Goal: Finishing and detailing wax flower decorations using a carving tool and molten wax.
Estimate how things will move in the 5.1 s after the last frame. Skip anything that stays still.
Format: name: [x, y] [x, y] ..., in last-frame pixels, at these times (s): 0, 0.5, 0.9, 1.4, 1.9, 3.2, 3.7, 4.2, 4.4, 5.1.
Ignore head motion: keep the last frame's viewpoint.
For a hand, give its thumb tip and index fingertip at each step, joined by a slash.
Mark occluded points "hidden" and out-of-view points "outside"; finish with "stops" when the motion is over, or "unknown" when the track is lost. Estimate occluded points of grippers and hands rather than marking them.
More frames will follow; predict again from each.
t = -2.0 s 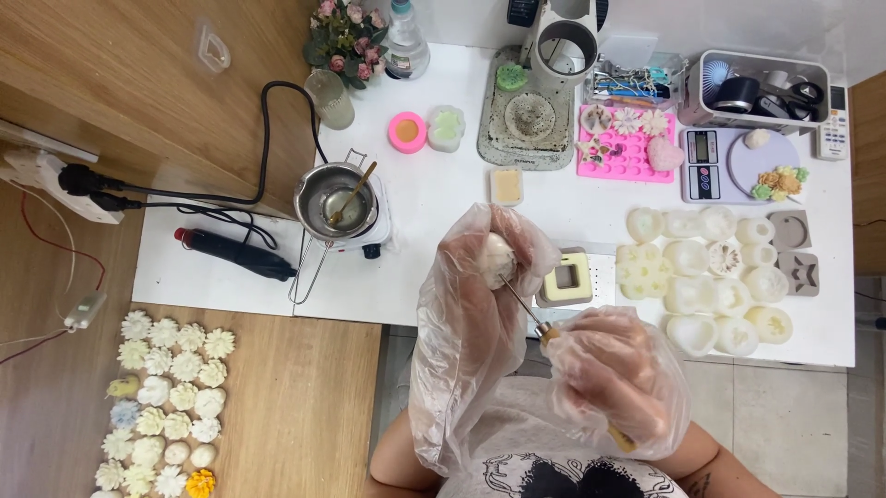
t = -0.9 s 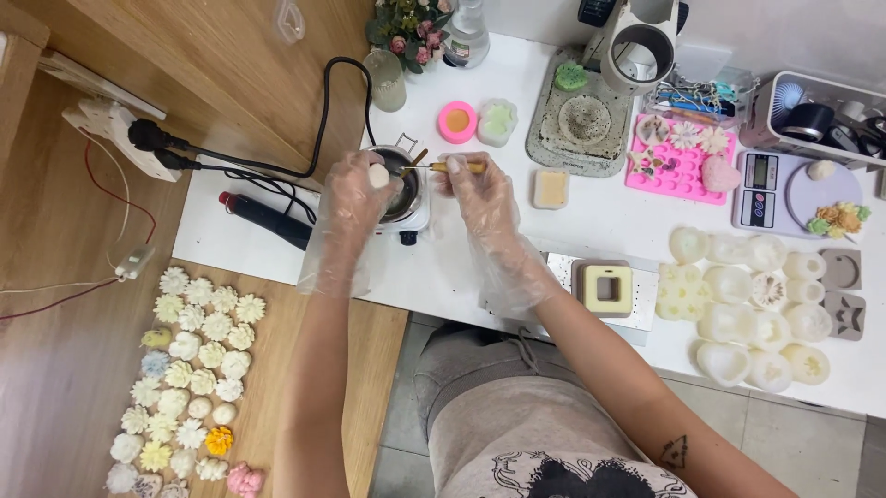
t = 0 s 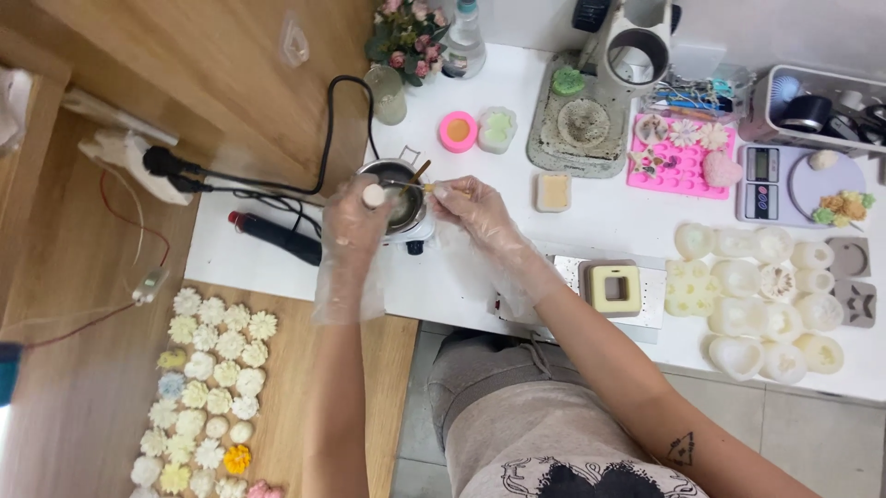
white round wax flower: [374, 195] [376, 187] [340, 220] [380, 223] [599, 242] [621, 264] [688, 255] [803, 218] [784, 216] [827, 217]
wooden-handled needle carving tool: [431, 187] [475, 194] [435, 215] [528, 205] [733, 243] [708, 208] stops
left hand: [393, 199]/[374, 182] [347, 163]/[386, 169] [308, 202]/[354, 200] [354, 208]/[395, 204] [578, 224]/[611, 229] [597, 245]/[631, 256] [685, 223]/[686, 241] [816, 223]/[798, 199] [783, 223]/[776, 209] [858, 166]/[865, 175]
right hand: [440, 188]/[438, 189] [485, 196]/[487, 199] [459, 212]/[442, 225] [528, 223]/[539, 219] [725, 260]/[726, 258] [691, 186]/[697, 189] [776, 180]/[768, 188] [827, 217]/[813, 221] [824, 226]/[817, 222] outside

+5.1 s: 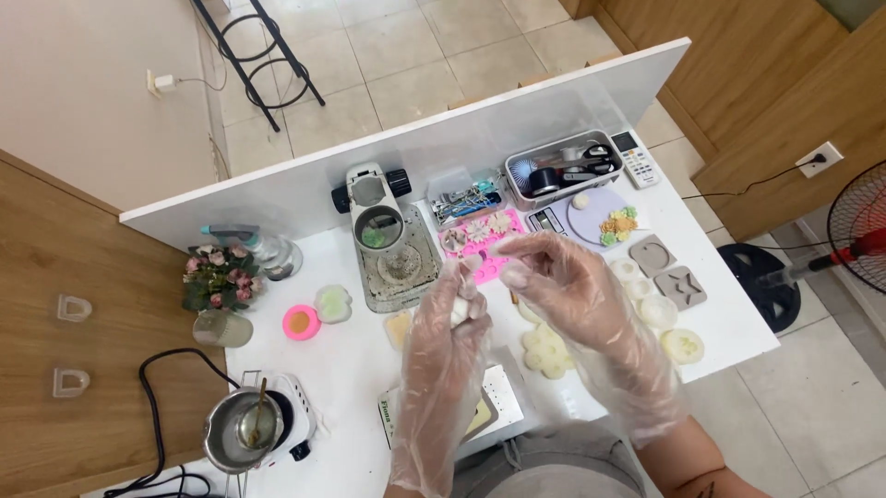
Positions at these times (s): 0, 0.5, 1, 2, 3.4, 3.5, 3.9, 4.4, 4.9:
white round wax flower: [458, 310] [464, 292] [445, 295] [449, 309] hidden hidden hidden hidden hidden
short white candle wick: [483, 255] hidden hidden hidden [445, 289] [445, 283] hidden hidden hidden
left hand: [448, 270]/[469, 265] [453, 280]/[464, 270] [447, 285]/[446, 259] [424, 283]/[439, 268] [420, 283]/[430, 295] [398, 286]/[413, 260] [437, 289]/[440, 274] [447, 295]/[455, 293] [430, 307]/[454, 290]
right hand: [513, 271]/[500, 266] [472, 274]/[462, 279] [466, 275]/[460, 283] [449, 290]/[449, 271] [473, 281]/[474, 301] [474, 279]/[476, 298] [458, 286]/[471, 285] [467, 299]/[477, 287] [449, 318]/[473, 285]

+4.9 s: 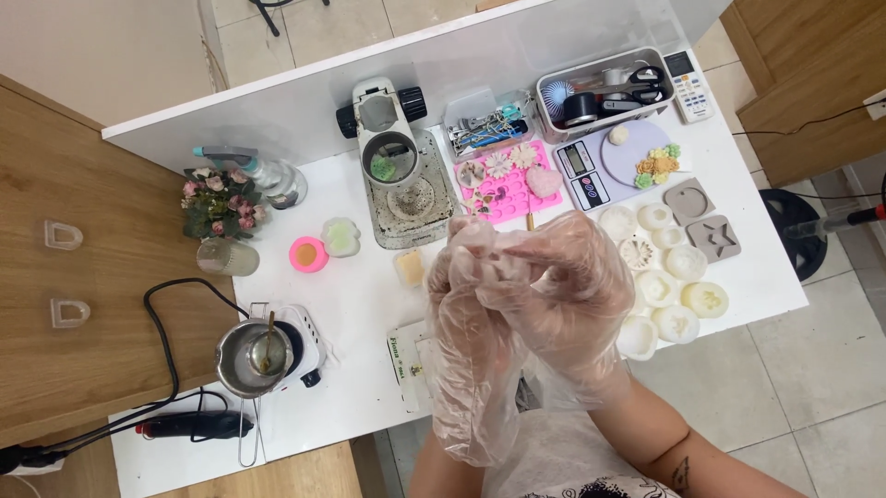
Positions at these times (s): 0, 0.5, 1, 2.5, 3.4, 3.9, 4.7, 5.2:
white round wax flower: hidden hidden hidden [502, 286] [524, 297] [519, 292] hidden hidden
left hand: [457, 267]/[484, 247] [461, 280]/[485, 254] [481, 273]/[475, 258] [475, 259]/[505, 248] [506, 246]/[529, 237] [504, 262]/[523, 246] [498, 258]/[513, 239] [493, 246]/[510, 239]
right hand: [478, 280]/[509, 245] [474, 283]/[505, 257] [496, 278]/[533, 261] [525, 292]/[547, 245] [514, 288]/[528, 241] [512, 291]/[539, 248] [499, 288]/[535, 257] [496, 304]/[513, 243]

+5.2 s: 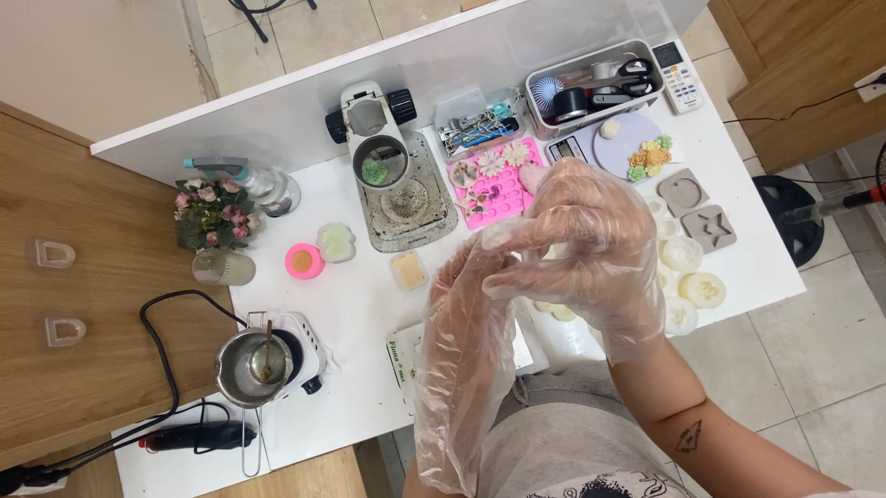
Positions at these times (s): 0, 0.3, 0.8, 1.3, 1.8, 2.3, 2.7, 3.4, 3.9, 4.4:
white round wax flower: hidden [497, 286] [484, 278] [493, 269] [455, 238] [452, 228] [447, 234] [455, 228] [460, 231] [465, 233]
short white candle wick: hidden hidden [491, 236] [485, 235] [479, 233] [472, 232] [472, 245] [479, 227] [477, 236] [476, 239]
left hand: [482, 245]/[499, 237] [470, 249]/[488, 239] [457, 245]/[482, 233] [465, 231]/[478, 211] [428, 243]/[446, 201] [413, 224]/[430, 186] [407, 226]/[435, 188] [421, 231]/[441, 188] [427, 233]/[443, 189] [447, 230]/[450, 192]
right hand: [485, 304]/[500, 243] [488, 283]/[512, 241] [534, 247]/[539, 213] [495, 236]/[505, 216] [568, 193]/[580, 185] [489, 246]/[487, 225] [495, 251]/[505, 224] [493, 247]/[497, 204] [487, 254]/[496, 196] [486, 254]/[494, 194]

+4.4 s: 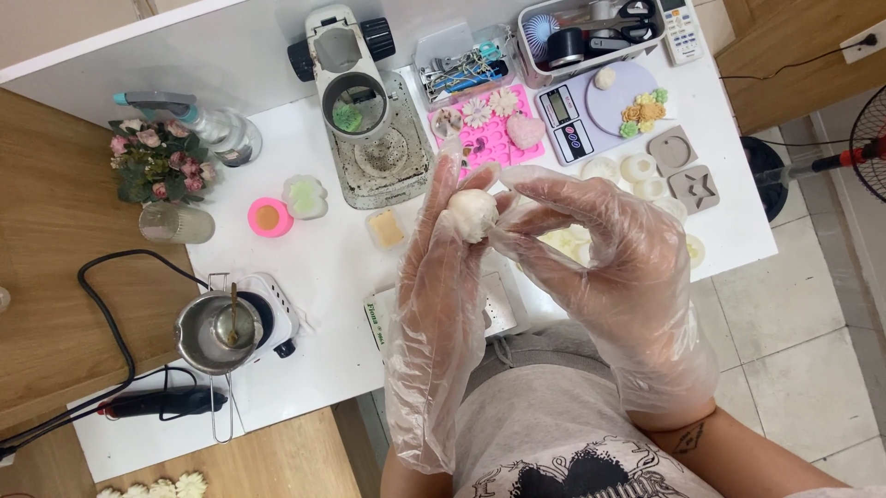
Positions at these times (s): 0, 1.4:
left hand: [455, 214]/[453, 163] [432, 211]/[447, 161]
right hand: [503, 244]/[521, 176] [545, 235]/[565, 171]

